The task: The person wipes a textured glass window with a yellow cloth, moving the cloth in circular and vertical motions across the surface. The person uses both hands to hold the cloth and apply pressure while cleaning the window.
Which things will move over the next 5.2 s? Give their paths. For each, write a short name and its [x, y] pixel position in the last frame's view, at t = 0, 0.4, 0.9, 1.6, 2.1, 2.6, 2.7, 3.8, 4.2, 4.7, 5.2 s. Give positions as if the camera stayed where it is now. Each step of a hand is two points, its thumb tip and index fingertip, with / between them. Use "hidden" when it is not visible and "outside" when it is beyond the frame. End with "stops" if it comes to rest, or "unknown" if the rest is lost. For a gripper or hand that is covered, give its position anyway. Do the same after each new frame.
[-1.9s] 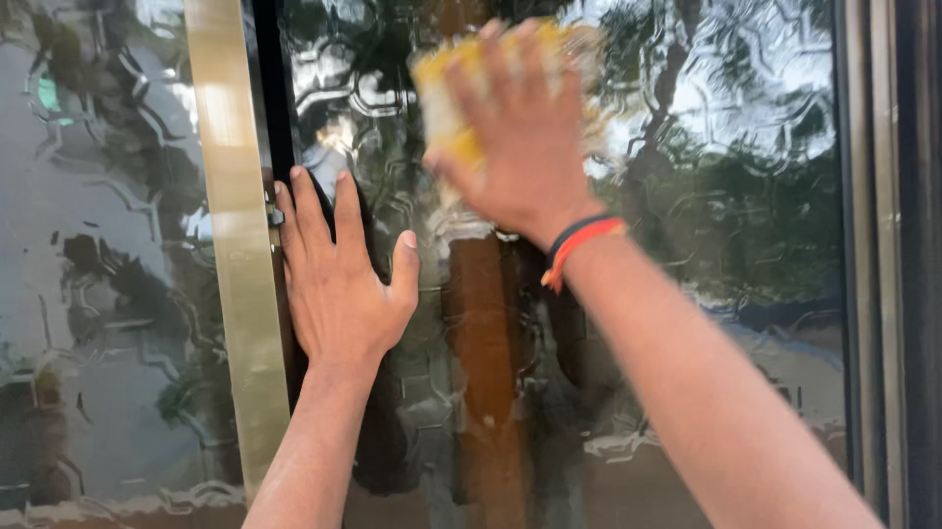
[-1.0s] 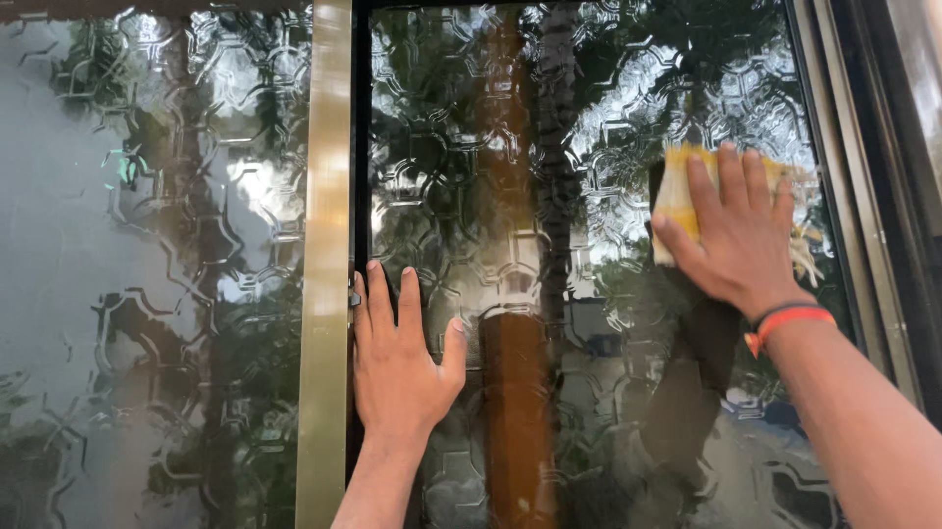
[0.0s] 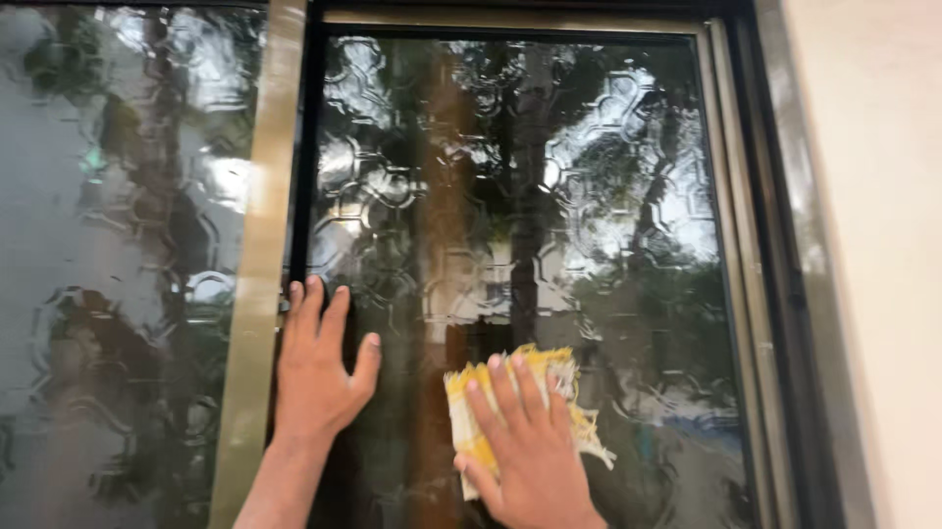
yellow and white fringed cloth: [515, 417] [568, 461] [665, 284] [656, 182] [649, 172] [399, 131] [372, 137] [632, 162] [473, 182] [419, 230] [610, 203]
left hand: [369, 339]/[340, 290] [364, 342]/[344, 295] [360, 343]/[338, 296] [390, 341]/[375, 277] [399, 275]/[345, 215] [383, 275]/[349, 222] [388, 278]/[348, 222] [381, 274]/[351, 226] [374, 283]/[352, 236] stops
right hand: [463, 459]/[476, 385] [544, 523]/[532, 448] [614, 308]/[631, 245] [608, 180]/[645, 135] [602, 161]/[646, 124] [350, 139]/[372, 93] [326, 149]/[345, 100] [582, 167]/[611, 121] [420, 202]/[436, 150] [374, 249]/[381, 192] [561, 202]/[592, 151]

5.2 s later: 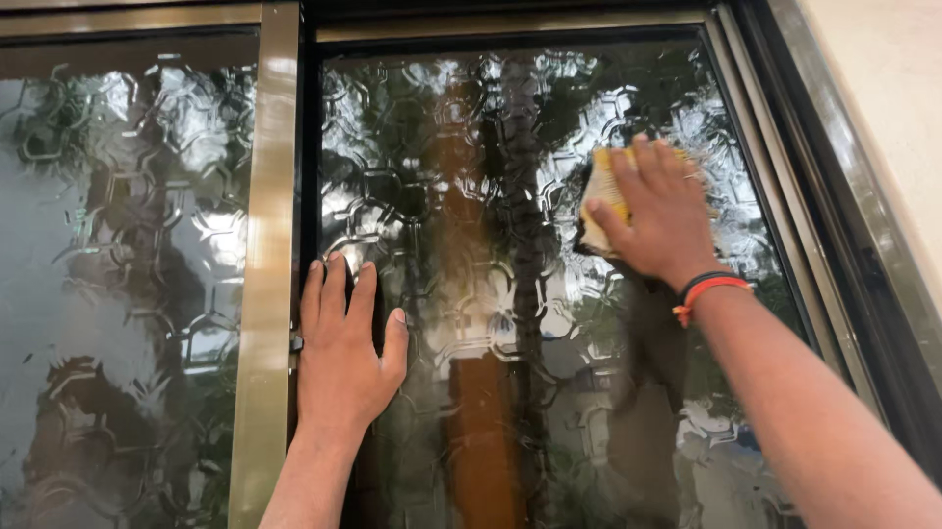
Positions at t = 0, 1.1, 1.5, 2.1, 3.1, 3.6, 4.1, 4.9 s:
yellow and white fringed cloth: [645, 200] [438, 259] [494, 259] [719, 238] [587, 337] [642, 216] outside [717, 221]
left hand: [395, 317]/[368, 266] [386, 330]/[360, 280] [393, 332]/[361, 283] [402, 332]/[375, 293] [381, 328]/[372, 290] [383, 330]/[372, 291] [394, 335]/[380, 301] [417, 351]/[379, 301]
right hand: [592, 204]/[617, 148] [396, 293]/[400, 228] [460, 281]/[442, 230] [679, 233]/[693, 189] [565, 375]/[537, 321] [620, 208]/[629, 193] outside [684, 212]/[712, 174]

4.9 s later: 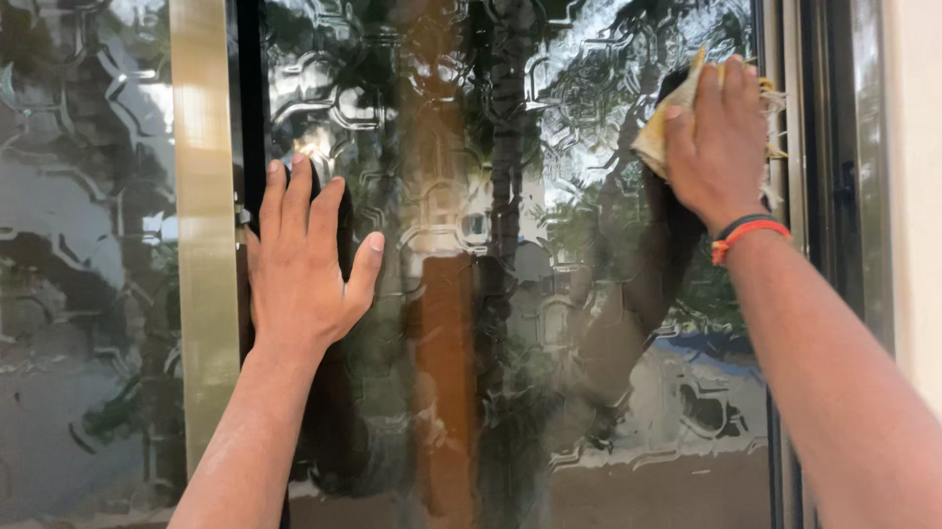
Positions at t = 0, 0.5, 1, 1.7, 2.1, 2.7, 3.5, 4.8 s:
yellow and white fringed cloth: [706, 125] [582, 463] [705, 227] [706, 161] [712, 283] [713, 492] [667, 183] [719, 263]
left hand: [377, 239]/[335, 183] [378, 241]/[337, 184] [366, 240]/[322, 198] [352, 243]/[322, 204] [365, 274]/[326, 217] [365, 325]/[324, 267] [363, 325]/[322, 268] [359, 341]/[303, 285]
right hand: [675, 111]/[713, 68] [565, 518]/[532, 466] [673, 220]/[709, 168] [675, 160]/[705, 102] [677, 288]/[706, 226] [667, 524]/[685, 452] [634, 169]/[681, 123] [690, 273]/[717, 218]

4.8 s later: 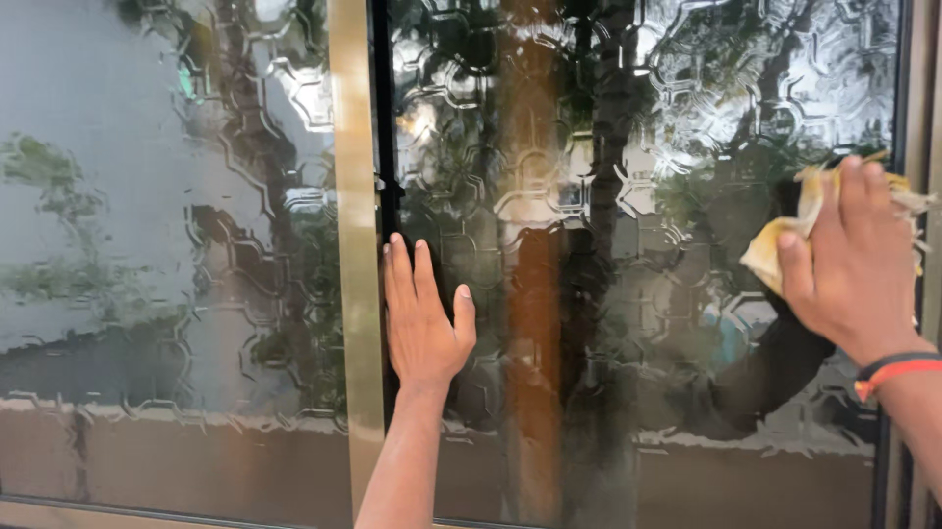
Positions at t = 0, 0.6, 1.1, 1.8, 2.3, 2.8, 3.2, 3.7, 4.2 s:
yellow and white fringed cloth: [827, 228] [626, 178] [570, 343] [601, 386] [657, 279] [713, 171] [594, 223] [566, 332] [699, 353]
right hand: [791, 238]/[831, 180] [583, 178]/[614, 119] [537, 372]/[530, 314] [581, 420]/[561, 355] unknown

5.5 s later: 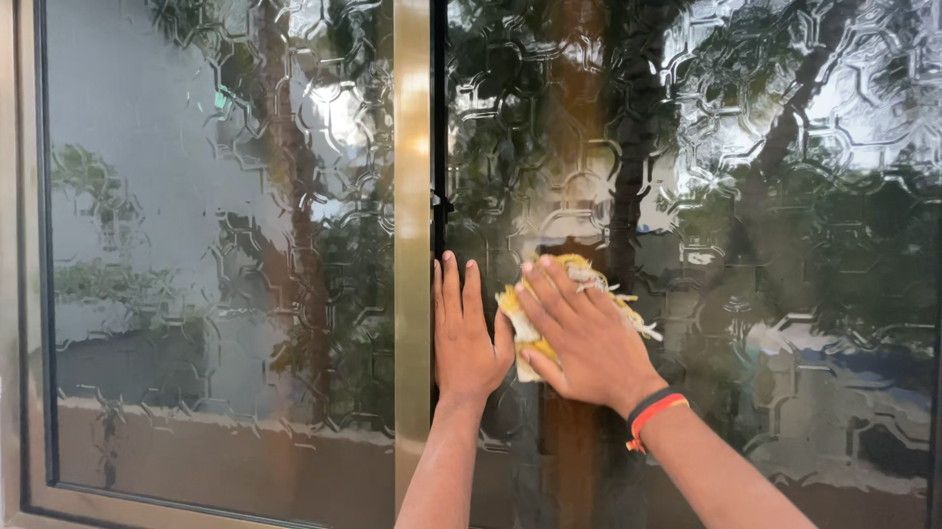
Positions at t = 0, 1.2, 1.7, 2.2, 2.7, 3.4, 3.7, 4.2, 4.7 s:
yellow and white fringed cloth: [562, 316] [855, 321] [669, 228] [547, 274] [530, 285] [562, 318] [562, 317] [530, 247] [490, 141]
right hand: [526, 350]/[524, 283] [785, 332]/[852, 267] [615, 250]/[652, 180] [510, 298]/[527, 226] [565, 244]/[530, 219] [588, 303]/[590, 234] [599, 304]/[606, 236] [798, 183]/[849, 128] [820, 192]/[868, 131]

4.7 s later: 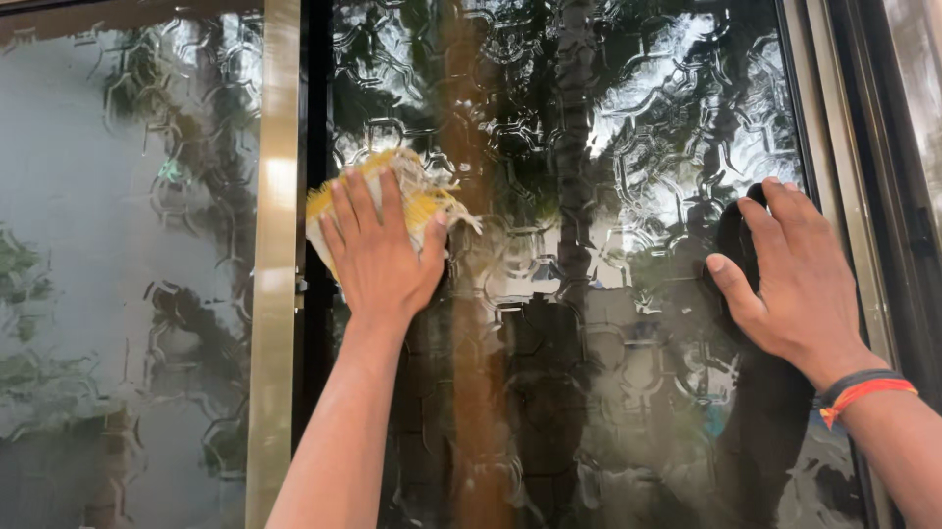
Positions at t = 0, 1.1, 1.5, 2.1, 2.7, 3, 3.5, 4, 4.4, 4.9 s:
yellow and white fringed cloth: [380, 217] [718, 127] [523, 98] [367, 136] [724, 144] [570, 136] [363, 228] [579, 147] [696, 151] [668, 78]
left hand: [436, 216]/[380, 169] [792, 169]/[782, 99] [580, 123]/[555, 60] [432, 140]/[382, 95] [801, 192]/[801, 120] [666, 160]/[621, 95] [427, 186]/[373, 173] [635, 154]/[617, 117] [747, 195]/[768, 139] [731, 118]/[741, 67]
right hand: [714, 261]/[749, 200] [731, 257]/[747, 225] [736, 258]/[746, 228] [733, 256]/[757, 224] [765, 254]/[810, 200] [758, 258]/[799, 203] [728, 270]/[775, 214] [732, 275]/[779, 218] [728, 283]/[774, 229] [737, 143]/[748, 134]

